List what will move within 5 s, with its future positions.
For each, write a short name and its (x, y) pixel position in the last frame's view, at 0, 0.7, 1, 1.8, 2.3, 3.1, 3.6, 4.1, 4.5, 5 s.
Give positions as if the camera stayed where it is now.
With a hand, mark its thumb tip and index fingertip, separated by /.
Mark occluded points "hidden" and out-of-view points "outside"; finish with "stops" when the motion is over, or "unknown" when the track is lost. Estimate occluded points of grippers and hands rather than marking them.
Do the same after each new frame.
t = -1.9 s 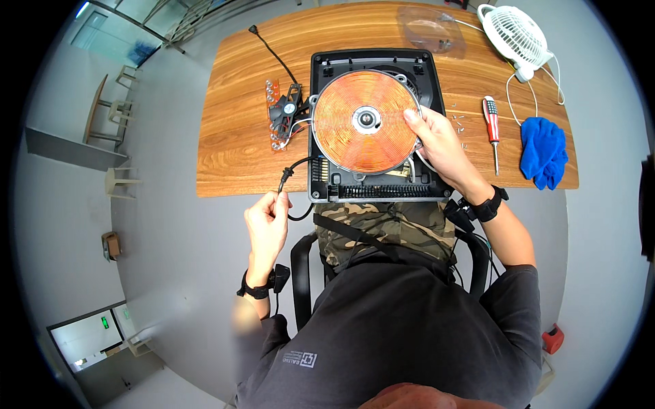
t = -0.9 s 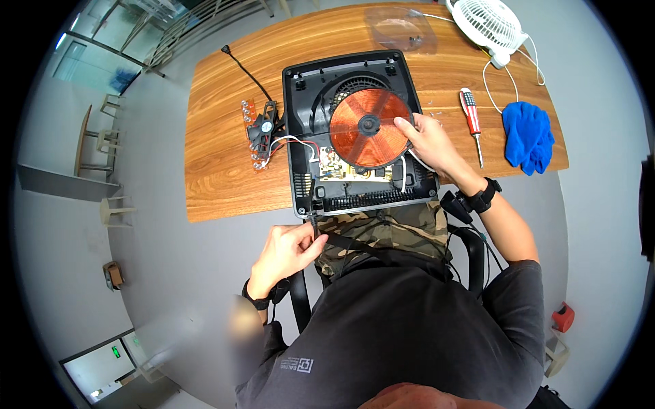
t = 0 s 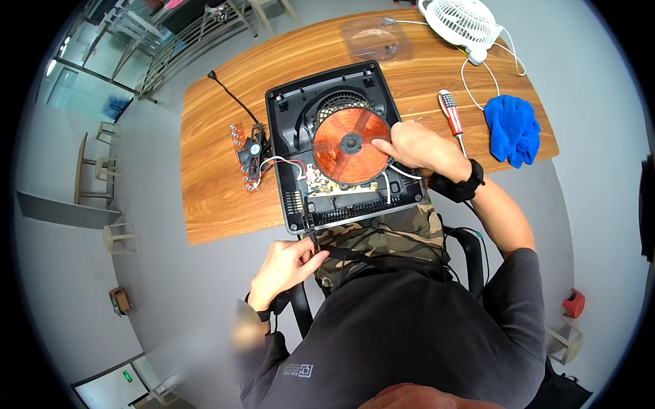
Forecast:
red and white screwdriver: (451, 118) (451, 117) (462, 106) (246, 159) (271, 171) (277, 173) (280, 173) (285, 169) (279, 172) (277, 168)
black power cord: (312, 237) (333, 234) stops
left hand: (325, 254)/(307, 259) (296, 218)/(288, 223) (286, 213)/(279, 218) (252, 145)/(240, 118) (278, 168)/(272, 149) (284, 169)/(279, 152) (285, 170)/(279, 153) unknown
right hand: (372, 143)/(402, 146) (443, 121)/(462, 120) (458, 114)/(469, 117) (267, 185)/(275, 155) (290, 190)/(290, 167) (297, 192)/(293, 169) (298, 191)/(295, 168) (297, 192)/(296, 168) (297, 192)/(295, 166) (285, 186)/(297, 157)

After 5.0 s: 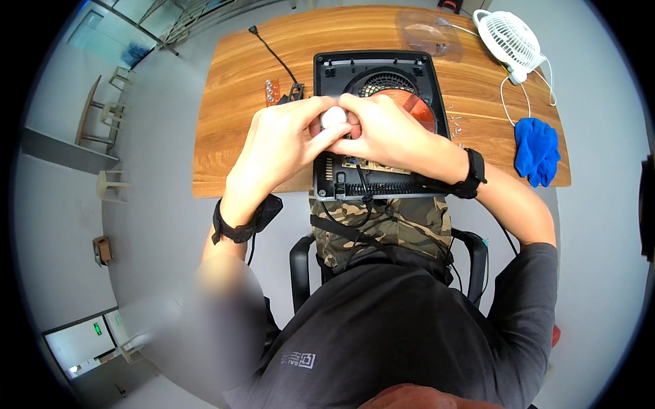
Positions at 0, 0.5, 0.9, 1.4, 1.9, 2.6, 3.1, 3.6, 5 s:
left hand: (343, 129)/(334, 107) (352, 124)/(331, 113) (351, 123)/(322, 112) (339, 125)/(322, 115) (346, 131)/(319, 118) (343, 130)/(320, 118) (343, 132)/(332, 116) (341, 128)/(318, 111) (343, 127)/(321, 104)
right hand: (329, 146)/(345, 121) (341, 141)/(355, 127) (333, 138)/(347, 118) (335, 141)/(341, 119) (339, 146)/(348, 129) (335, 143)/(341, 124) (344, 142)/(338, 123) (340, 137)/(332, 117) (331, 140)/(329, 112)

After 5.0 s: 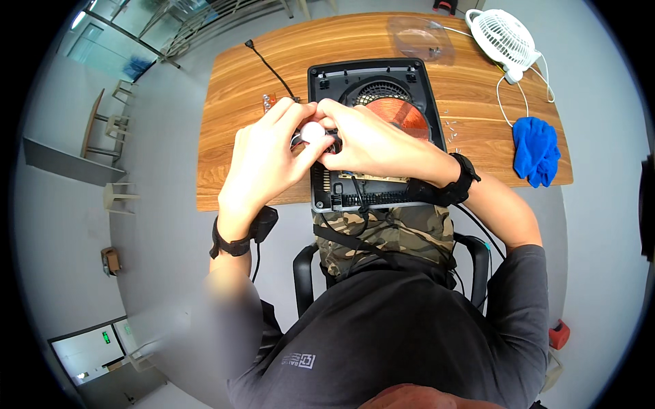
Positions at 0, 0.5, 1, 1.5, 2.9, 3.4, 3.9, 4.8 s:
left hand: (333, 141)/(311, 119) (325, 140)/(310, 121) (333, 137)/(315, 117) (335, 135)/(316, 124) (329, 140)/(302, 133) (327, 141)/(310, 128) (337, 145)/(313, 130) (329, 142)/(304, 133)
right hand: (324, 154)/(321, 126) (329, 148)/(328, 126) (326, 147)/(332, 118) (329, 152)/(328, 126) (325, 152)/(323, 123) (326, 155)/(326, 130) (327, 158)/(330, 138) (319, 155)/(324, 132)

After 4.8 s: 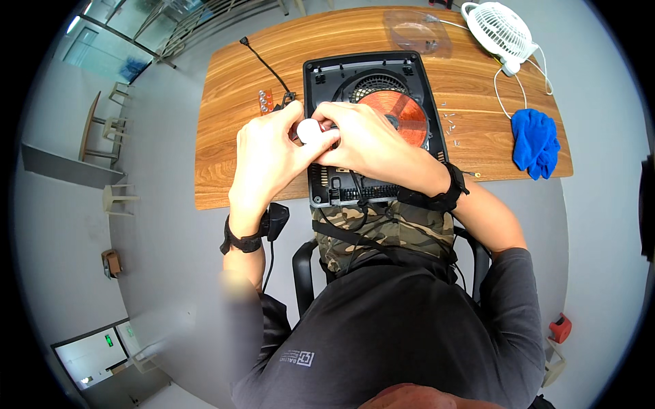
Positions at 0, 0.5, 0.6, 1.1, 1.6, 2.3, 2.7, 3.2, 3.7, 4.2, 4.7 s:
red and white screwdriver: (311, 132) (314, 130) (314, 130) (319, 127) (316, 126) (325, 118) (323, 106) (319, 106) (351, 74) (531, 98) (504, 127)
left hand: (325, 135)/(300, 127) (324, 139)/(302, 126) (327, 139)/(296, 130) (326, 143)/(303, 127) (328, 138)/(300, 126) (306, 126)/(296, 118) (326, 161)/(318, 150) (321, 157)/(315, 152) (320, 144)/(316, 143) (446, 106)/(441, 103) (440, 93)/(437, 92)
right hand: (316, 150)/(320, 126) (317, 151)/(322, 124) (318, 153)/(323, 126) (324, 151)/(322, 127) (320, 150)/(322, 123) (320, 141)/(329, 115) (319, 125)/(331, 99) (315, 125)/(328, 99) (341, 89)/(358, 63) (492, 87)/(501, 85) (475, 117)/(484, 114)

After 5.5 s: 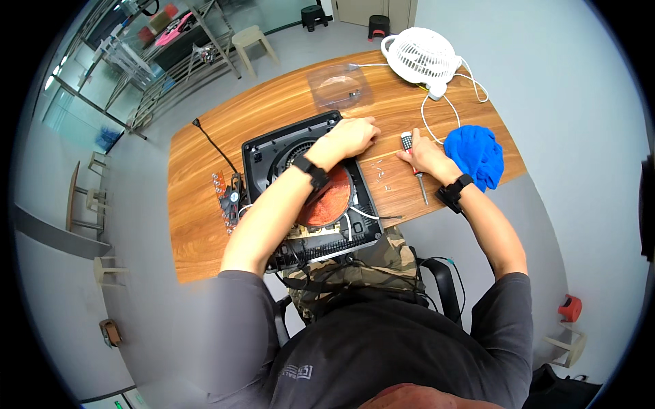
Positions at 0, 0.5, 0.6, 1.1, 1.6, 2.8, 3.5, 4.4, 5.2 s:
round copper induction coil: (325, 197) (325, 197) (325, 197) (321, 187) (318, 182) (285, 195) (280, 180) (196, 206) (202, 237)
circuit board with heat sink: (310, 229) (310, 229) (310, 229) (310, 229) (310, 229) (323, 216) (316, 209) (233, 220) (232, 243)
black power cord: (306, 272) (306, 272) (306, 272) (306, 272) (306, 272) (306, 272) (299, 276) (227, 289) (228, 293)
left hand: (371, 143)/(370, 139) (265, 199)/(262, 199) (272, 201)/(267, 200) (291, 191)/(281, 196) (286, 188)/(279, 191) (252, 188)/(268, 192) (241, 177)/(262, 181) (167, 217)/(182, 213) (179, 249)/(190, 244)
right hand: (398, 154)/(416, 139) (391, 153)/(405, 150) (370, 166)/(386, 162) (343, 178)/(361, 171) (341, 170)/(361, 170) (351, 204)/(342, 183) (346, 194)/(339, 170) (255, 206)/(250, 187) (246, 231)/(247, 217)

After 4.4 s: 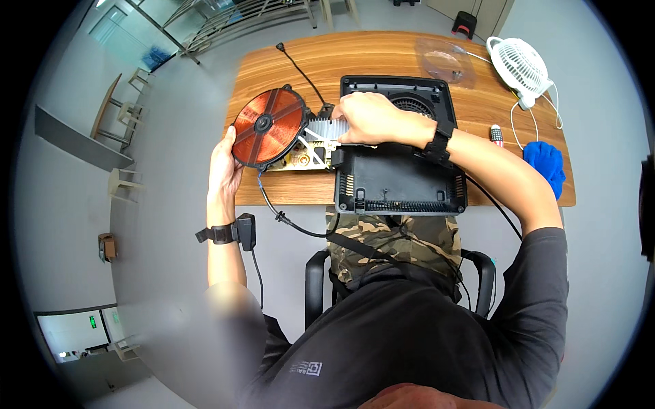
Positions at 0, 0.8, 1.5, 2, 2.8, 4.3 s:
round copper induction coil: (266, 125) (252, 163) (259, 169) stops
circuit board with heat sink: (309, 149) (289, 176) stops
blue cloth: (545, 167) (545, 167) (545, 167) (545, 167) (536, 168) (420, 124)
black power cord: (288, 222) (273, 229) stops
left hand: (229, 126)/(247, 127) (223, 169)/(237, 167) (232, 171)/(245, 173) (234, 171)/(230, 182) (262, 141)/(253, 148) (344, 132)/(330, 134)
right hand: (344, 140)/(341, 121) (312, 168)/(317, 153) (304, 167)/(307, 147) (437, 131)/(449, 131) (539, 156)/(554, 149) (393, 126)/(395, 101)

